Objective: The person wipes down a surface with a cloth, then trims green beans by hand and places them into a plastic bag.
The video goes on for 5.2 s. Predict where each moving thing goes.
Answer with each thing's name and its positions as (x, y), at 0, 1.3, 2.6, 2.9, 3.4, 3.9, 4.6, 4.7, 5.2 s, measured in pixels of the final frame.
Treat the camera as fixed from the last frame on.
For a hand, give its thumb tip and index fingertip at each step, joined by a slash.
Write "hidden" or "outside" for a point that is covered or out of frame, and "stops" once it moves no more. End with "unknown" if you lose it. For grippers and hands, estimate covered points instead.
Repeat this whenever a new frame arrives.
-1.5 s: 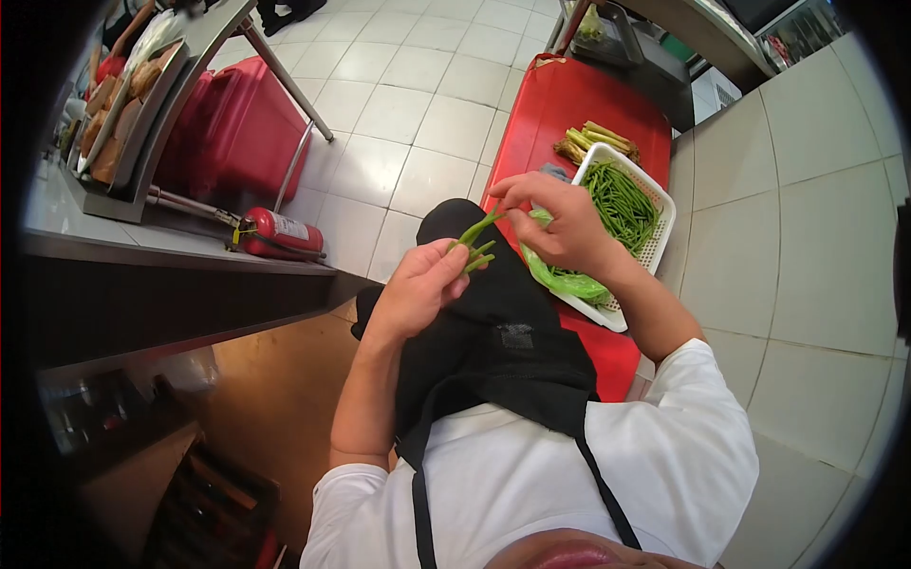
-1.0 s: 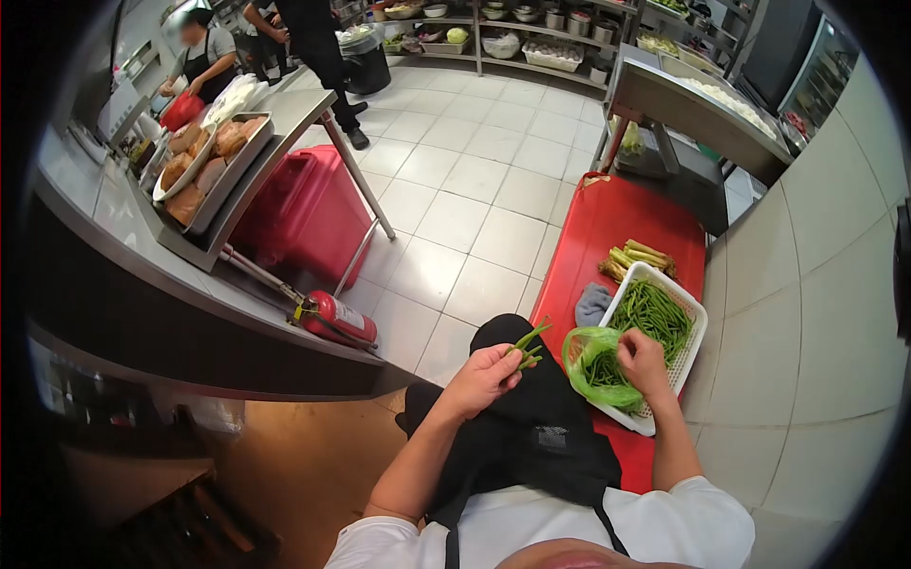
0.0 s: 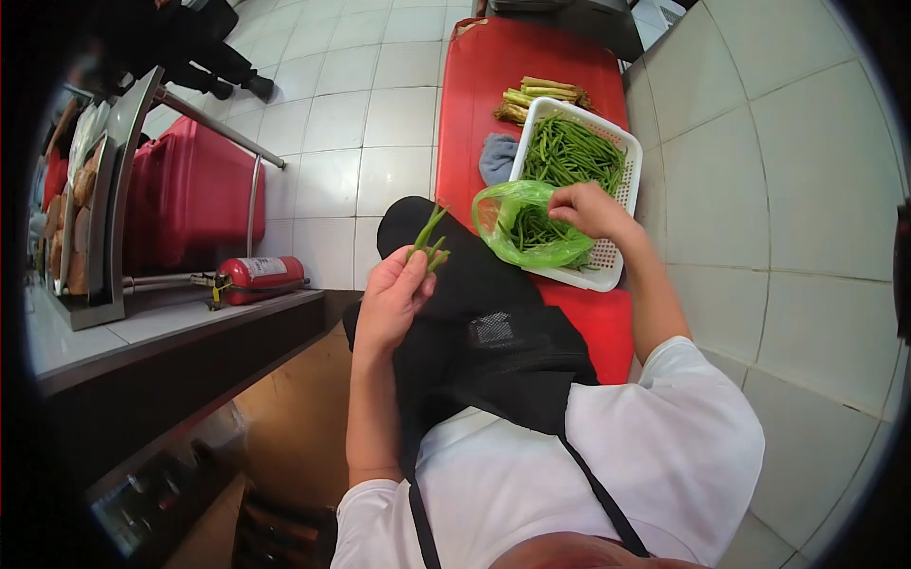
small bunch of green beans: (426, 248) (411, 277) (403, 261) (408, 260) (397, 252) (403, 238) (396, 261) (398, 264) (405, 267)
left hand: (421, 251)/(443, 259) (404, 269)/(432, 286) (393, 256)/(421, 268) (399, 263)/(425, 276) (387, 248)/(415, 250) (399, 243)/(421, 240) (410, 269)/(421, 269) (414, 269)/(423, 272) (416, 267)/(428, 278)
right hand: (557, 215)/(556, 209) (445, 236)/(444, 230) (444, 236)/(437, 229) (466, 181)/(465, 191) (564, 213)/(562, 208) (543, 225)/(542, 214) (405, 249)/(393, 237) (408, 250)/(400, 238) (413, 255)/(409, 248)

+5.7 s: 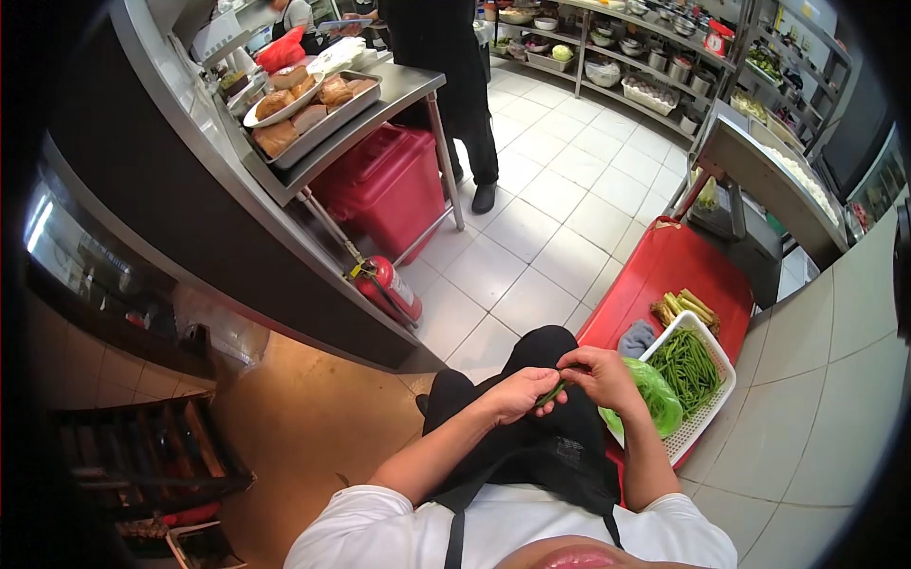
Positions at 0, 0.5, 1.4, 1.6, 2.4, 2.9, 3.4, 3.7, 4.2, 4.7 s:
small bunch of green beans: (551, 391) (560, 375) (562, 379) (565, 383) (554, 386) (555, 382) (549, 378) (545, 376) (564, 318) (531, 311)
left hand: (559, 373)/(567, 386) (562, 364)/(567, 378) (565, 363)/(575, 373) (568, 368)/(578, 378) (559, 365)/(571, 373) (560, 368)/(557, 373) (555, 362)/(550, 368) (551, 353)/(554, 359) (570, 346)/(584, 326) (538, 310)/(553, 308)
right hand: (566, 372)/(563, 364) (574, 353)/(572, 350) (575, 357)/(574, 354) (576, 361)/(575, 357) (563, 365)/(561, 361) (566, 369)/(564, 361) (559, 365)/(555, 353) (567, 369)/(562, 358) (582, 322)/(582, 312) (559, 354)/(565, 339)

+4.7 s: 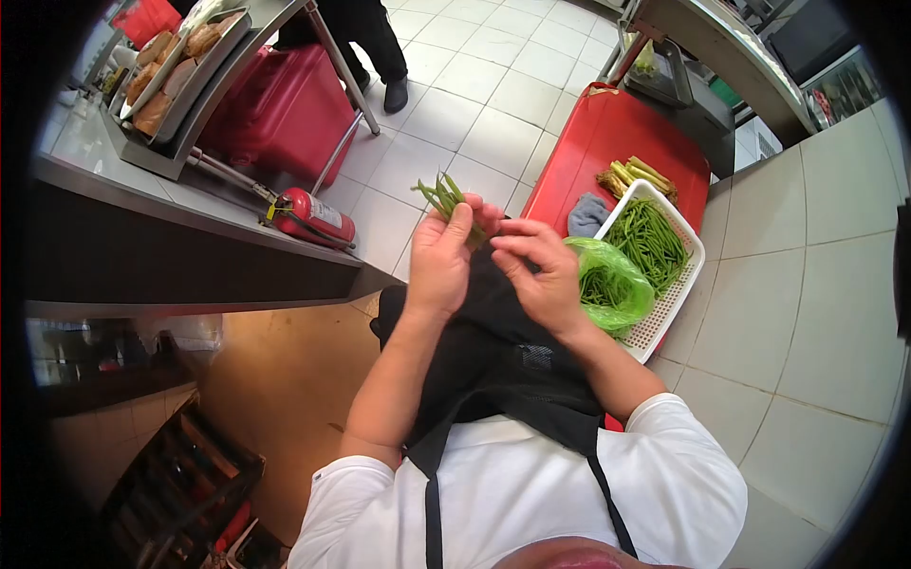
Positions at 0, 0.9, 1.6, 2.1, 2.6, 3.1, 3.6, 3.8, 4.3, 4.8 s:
small bunch of green beans: (451, 208) (487, 251) (489, 256) (487, 256) (483, 251) (476, 247) (486, 260) (491, 261) (509, 277) (547, 295)
left hand: (459, 204)/(478, 197) (497, 264)/(506, 272) (494, 269)/(504, 283) (493, 265)/(503, 277) (489, 254)/(502, 272) (480, 245)/(496, 261) (491, 261)/(503, 282) (497, 268)/(506, 290) (510, 283)/(515, 303) (553, 300)/(552, 318)
right hand: (499, 254)/(501, 234) (505, 253)/(506, 242) (522, 247)/(514, 236) (521, 254)/(514, 245) (521, 248)/(518, 235) (516, 247)/(514, 237) (542, 232)/(541, 226) (539, 253)/(534, 247) (540, 287)/(541, 278) (589, 275)/(591, 272)

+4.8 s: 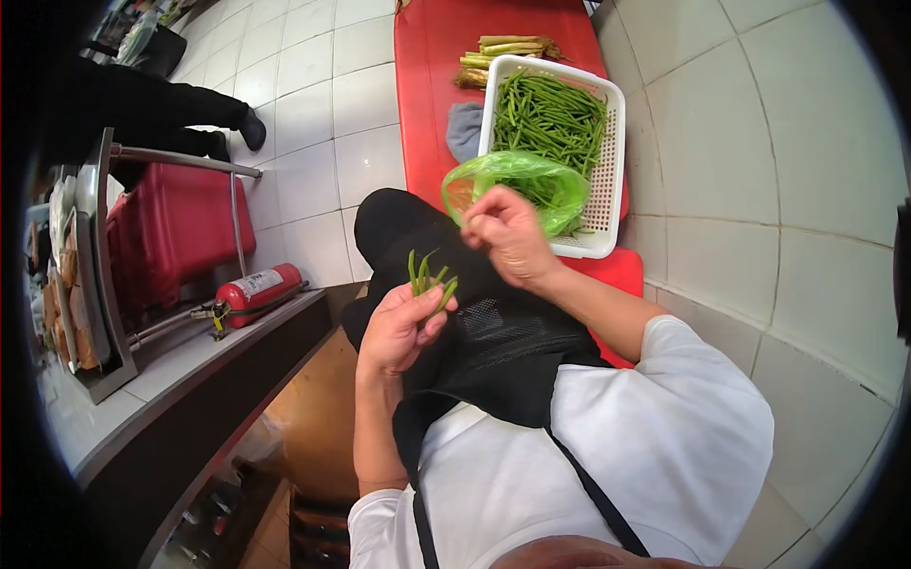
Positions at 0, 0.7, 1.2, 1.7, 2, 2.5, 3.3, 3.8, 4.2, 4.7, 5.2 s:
small bunch of green beans: (428, 284) (390, 303) (374, 331) (380, 330) (372, 339) (370, 354) (377, 349) (384, 341) (437, 319) (390, 268) (421, 283)
left hand: (436, 286)/(450, 303) (399, 300)/(420, 318) (381, 328)/(402, 349) (383, 333)/(403, 358) (372, 340)/(394, 365) (363, 355)/(382, 383) (380, 349)/(396, 375) (377, 335)/(389, 371) (433, 318)/(435, 354) (395, 267)/(421, 268) (446, 298)/(455, 300)
right hand: (470, 224)/(470, 218) (406, 268)/(383, 266) (393, 304)/(362, 308) (380, 297)/(371, 295) (390, 314)/(365, 324) (386, 328)/(363, 336) (375, 302)/(355, 308) (402, 309)/(384, 309) (448, 289)/(445, 287) (521, 215)/(515, 197) (414, 303)/(390, 272)

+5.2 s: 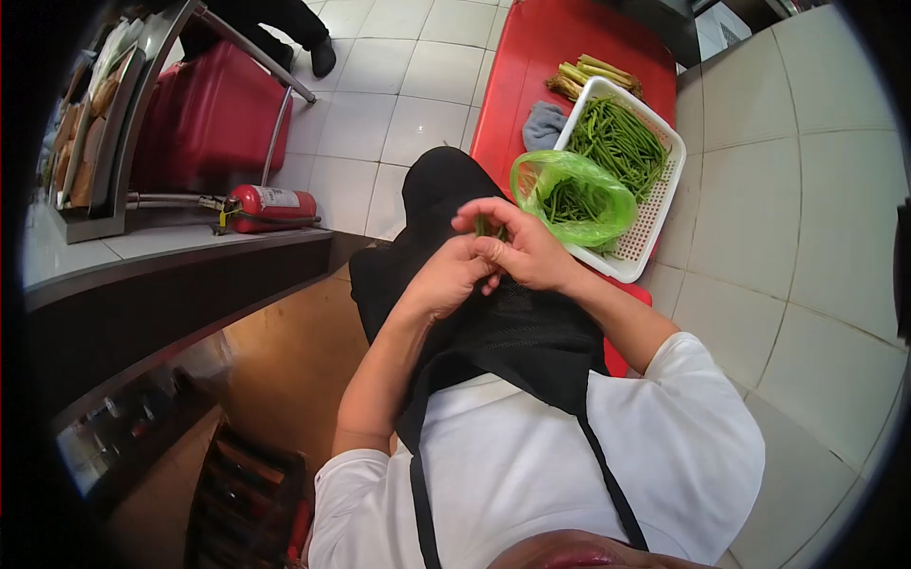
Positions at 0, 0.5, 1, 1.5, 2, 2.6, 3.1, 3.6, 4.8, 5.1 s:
small bunch of green beans: (487, 230) (493, 236) (473, 221) (483, 185) (657, 117) hidden hidden hidden hidden hidden
green plastic bag: (574, 199) (574, 199) (574, 199) (574, 199) (574, 199) (574, 199) (574, 199) (585, 195) (598, 207) (609, 203)
left hand: (505, 253)/(509, 259) (484, 236)/(497, 248) (460, 229)/(470, 220) (450, 221)/(460, 199) (443, 208)/(458, 195) (471, 202)/(485, 192) (513, 204)/(504, 188) (541, 187)/(537, 185) (546, 195)/(558, 170) (584, 211)/(575, 170)
right hand: (476, 245)/(462, 209) (498, 228)/(489, 219) (495, 209)/(486, 196) (513, 177)/(510, 165) (670, 130)/(673, 125) (645, 145)/(645, 135) (555, 218)/(558, 199) (592, 196)/(593, 183) (589, 205)/(593, 197) (605, 197)/(607, 182)

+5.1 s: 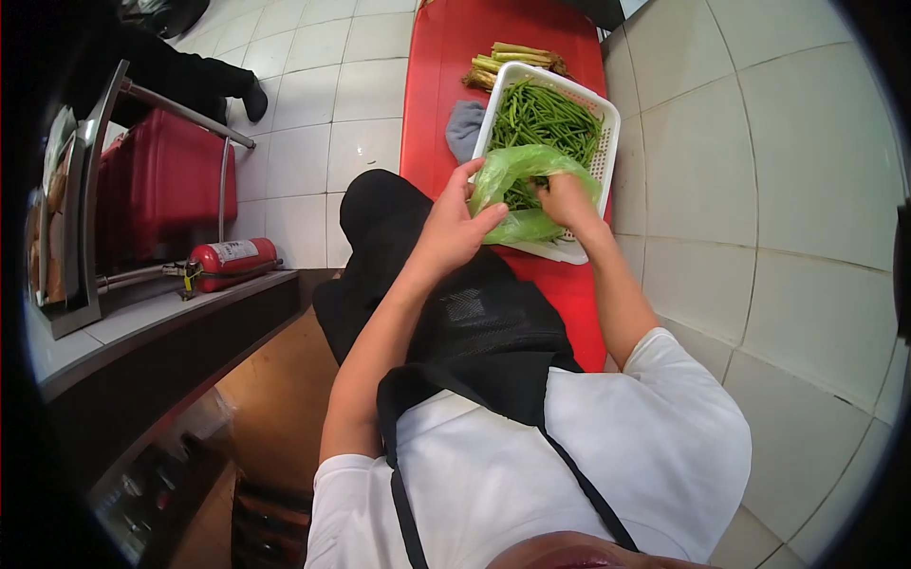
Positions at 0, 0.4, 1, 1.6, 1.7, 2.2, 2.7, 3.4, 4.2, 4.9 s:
green plastic bag: (530, 193) (523, 193) (515, 200) (517, 200) (517, 201) (518, 206) (517, 206) (511, 203) (517, 200) (503, 191)
left hand: (505, 208)/(491, 167) (489, 200)/(472, 164) (481, 208)/(465, 174) (487, 202)/(470, 166) (488, 201)/(473, 164) (486, 208)/(472, 171) (481, 214)/(469, 181) (473, 216)/(462, 175) (471, 198)/(458, 178) (451, 180)/(444, 177)
right hand: (537, 184)/(537, 167) (527, 194)/(531, 174) (510, 203)/(515, 179) (514, 205)/(508, 186) (516, 207)/(513, 188) (510, 215)/(503, 196) (509, 220)/(506, 204) (500, 197)/(503, 181) (491, 222)/(485, 202) (507, 192)/(502, 172)

